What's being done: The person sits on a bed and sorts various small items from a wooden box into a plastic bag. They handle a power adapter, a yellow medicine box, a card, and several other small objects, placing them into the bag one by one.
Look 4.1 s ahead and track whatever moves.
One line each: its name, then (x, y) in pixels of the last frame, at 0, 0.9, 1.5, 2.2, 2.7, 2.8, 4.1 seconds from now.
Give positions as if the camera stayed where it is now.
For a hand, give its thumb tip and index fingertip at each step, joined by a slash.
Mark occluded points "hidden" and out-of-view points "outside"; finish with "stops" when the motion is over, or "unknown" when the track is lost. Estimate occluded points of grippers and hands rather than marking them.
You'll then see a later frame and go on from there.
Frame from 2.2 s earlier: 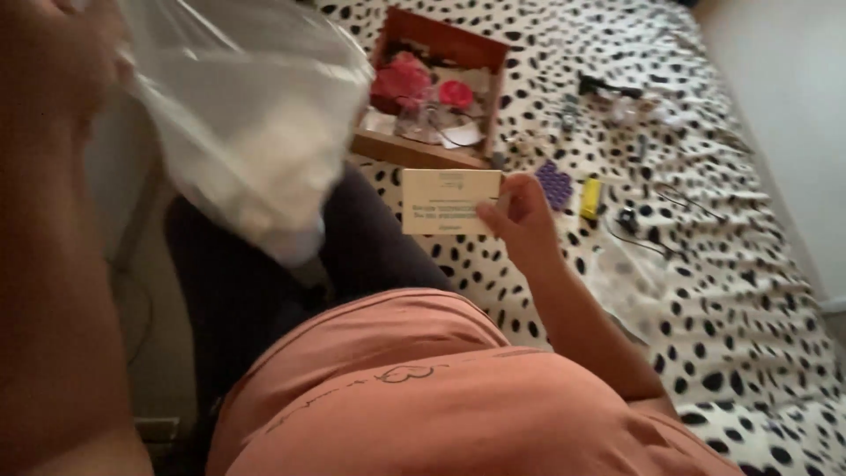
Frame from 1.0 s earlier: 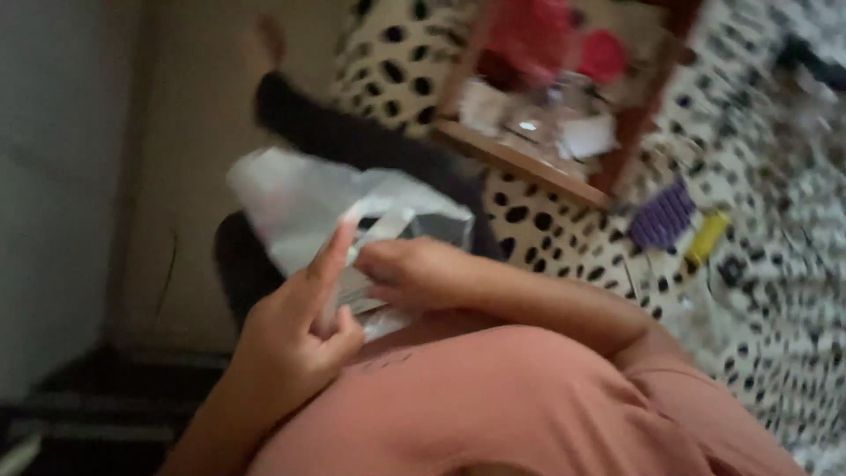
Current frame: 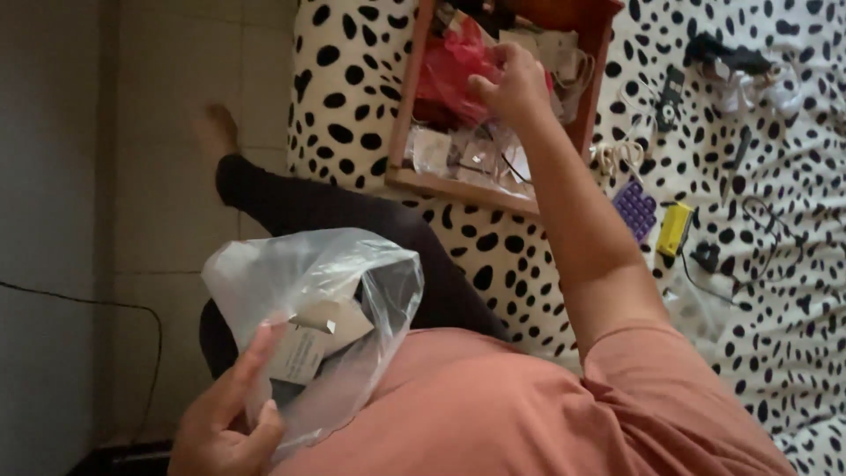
clear plastic bag: (320, 317) (320, 312) (324, 293) (323, 311) (318, 322) stops
white and blue medicine box: (459, 24) (459, 24) (463, 29) (327, 290) (308, 286) stops
crumpled red plastic bag: (456, 73) (453, 107) (465, 87) (465, 87) (465, 87) (465, 87) (657, 140)
left hand: (266, 411)/(273, 329) (280, 398)/(282, 318) (282, 369)/(289, 295) (288, 377)/(282, 298) (273, 404)/(277, 319) stops
right hand: (472, 80)/(490, 55) (472, 99)/(474, 105) (467, 51)/(484, 35) (356, 317)/(336, 284) (481, 92)/(500, 73) (483, 77)/(513, 56) (675, 123)/(698, 109)

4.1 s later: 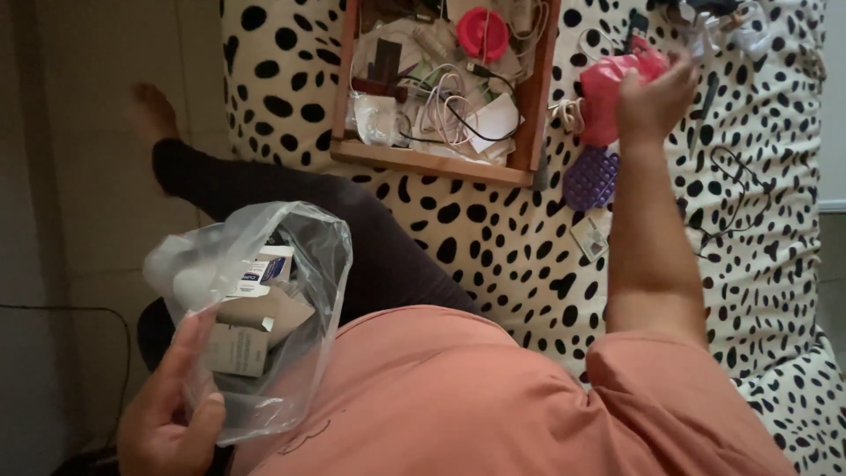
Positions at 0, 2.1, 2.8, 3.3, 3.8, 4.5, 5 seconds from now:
clear plastic bag: (258, 311) (241, 334) (252, 335) (259, 335) (258, 332) (254, 328) (263, 324)
crumpled red plastic bag: (611, 93) (592, 104) stops
bundle of pink, white and black cables: (443, 106) (788, 79) (664, 266) (611, 300) (612, 358) (612, 333) (678, 279)
left hand: (210, 406)/(208, 319) (209, 416)/(186, 338) unknown
right hand: (632, 73)/(655, 56) outside (704, 263)/(695, 268) (661, 299)/(639, 297) (655, 326)/(639, 318) (670, 329)/(644, 320) (725, 290)/(711, 292)

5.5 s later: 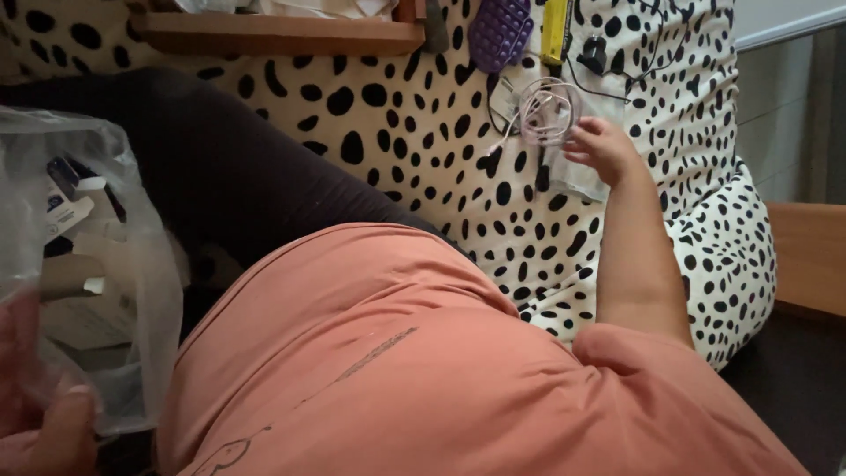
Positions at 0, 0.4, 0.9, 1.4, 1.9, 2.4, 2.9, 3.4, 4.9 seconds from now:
clear plastic bag: (82, 264) (71, 260) (40, 231) (76, 213) (74, 208) (65, 226) outside outside hidden
folded white paper slip: outside outside outside outside outside (266, 40) (138, 251) (125, 242) hidden
left hand: (81, 392)/(27, 277) (75, 382)/(7, 290) outside (30, 339)/outside (61, 335)/outside (69, 351)/(9, 244) (122, 314)/(21, 267) (64, 319)/(70, 333) unknown
right hand: (572, 128)/(567, 125) (595, 73)/(596, 59) (268, 183)/(216, 173) (231, 176)/(187, 143) outside outside/(279, 20) (141, 256)/(152, 232) (163, 167)/(177, 175) (156, 304)/(133, 304)

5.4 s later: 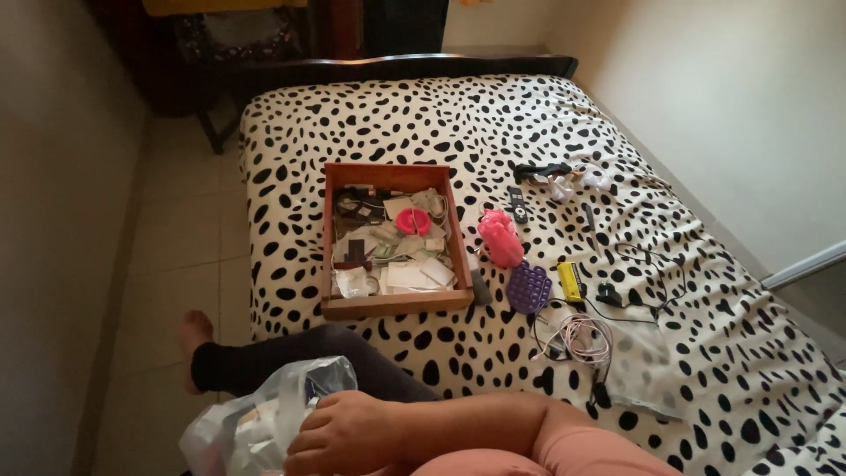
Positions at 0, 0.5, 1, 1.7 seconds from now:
clear plastic bag: hidden (264, 433) (249, 418) (259, 429)
folded white paper slip: hidden (301, 415) (251, 466) outside
right hand: (303, 475)/(287, 469) (330, 350)/(334, 345) (280, 443)/(279, 425) outside/(288, 465)

